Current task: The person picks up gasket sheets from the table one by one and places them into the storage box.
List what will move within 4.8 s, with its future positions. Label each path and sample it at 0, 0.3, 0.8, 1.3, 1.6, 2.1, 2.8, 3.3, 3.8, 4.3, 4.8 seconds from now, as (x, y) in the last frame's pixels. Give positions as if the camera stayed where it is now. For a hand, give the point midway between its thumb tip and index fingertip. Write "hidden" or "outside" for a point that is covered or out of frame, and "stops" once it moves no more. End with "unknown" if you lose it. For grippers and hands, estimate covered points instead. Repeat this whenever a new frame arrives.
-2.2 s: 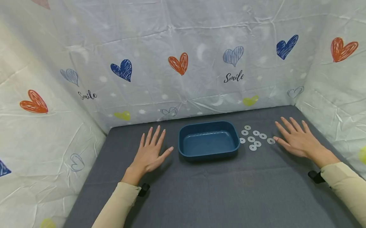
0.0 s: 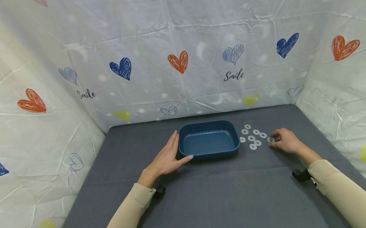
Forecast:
silver metal washer: (271, 140) (271, 140) (270, 140) (269, 140) (269, 140) (270, 140) (271, 137) (261, 135) (249, 134) (237, 134) (227, 134)
right hand: (257, 138) (256, 139) (256, 138) (256, 139) (256, 139) (257, 140) (256, 136) (247, 135) (235, 134) (224, 135) (214, 135)

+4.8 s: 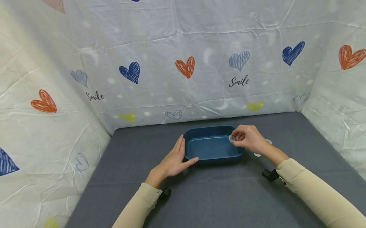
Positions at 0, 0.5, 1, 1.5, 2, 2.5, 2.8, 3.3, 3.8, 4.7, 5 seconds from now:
silver metal washer: (232, 139) (221, 138) (211, 138) (201, 138) (196, 139) (193, 140) (192, 141) (192, 143) stops
right hand: (219, 139) (208, 138) (198, 138) (189, 138) (184, 139) (181, 139) (181, 141) (180, 143) (180, 144) (185, 140) (190, 141)

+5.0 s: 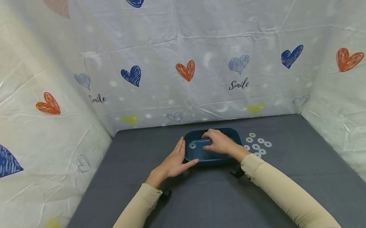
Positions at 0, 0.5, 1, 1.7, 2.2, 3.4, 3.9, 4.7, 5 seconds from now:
right hand: (191, 142) (199, 144) (210, 145) (226, 142) (240, 141) (255, 141) stops

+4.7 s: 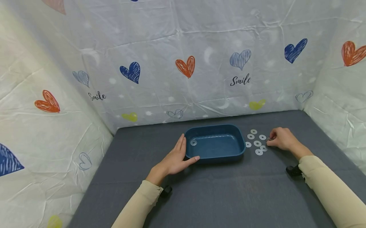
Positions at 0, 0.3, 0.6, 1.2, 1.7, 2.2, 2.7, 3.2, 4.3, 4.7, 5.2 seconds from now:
silver metal washer: (269, 140) (269, 140) (272, 139) (268, 138) (259, 138) (248, 137) (238, 137) (226, 138) (202, 146) (198, 149) (193, 149)
right hand: (256, 140) (257, 140) (258, 140) (254, 138) (246, 138) (235, 138) (225, 138) (213, 139) (190, 146) (186, 148) (183, 148)

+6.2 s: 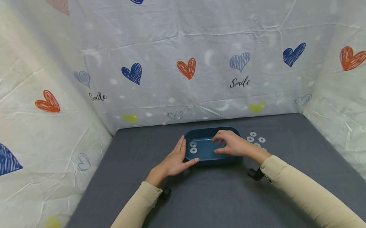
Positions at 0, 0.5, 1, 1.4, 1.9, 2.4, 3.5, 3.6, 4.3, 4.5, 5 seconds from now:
silver metal washer: (263, 151) (263, 151) (263, 151) (263, 151) (263, 151) (263, 151) (263, 149) (263, 149) (264, 145) (261, 144) (254, 142)
right hand: (201, 146) (216, 145) (231, 145) (241, 146) (247, 148) (249, 150) (249, 150) (249, 150) (249, 146) (246, 145) (238, 144)

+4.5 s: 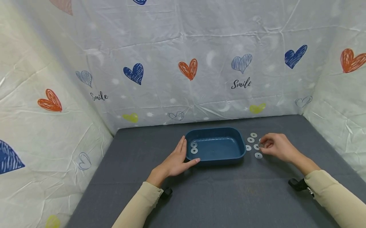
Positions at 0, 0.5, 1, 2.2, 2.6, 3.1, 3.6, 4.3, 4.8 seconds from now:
silver metal washer: (262, 144) (254, 143) (245, 143) (222, 141) (215, 142) (207, 141) (203, 144) stops
right hand: (247, 146) (239, 144) (231, 144) (209, 142) (202, 142) (194, 141) (191, 143) stops

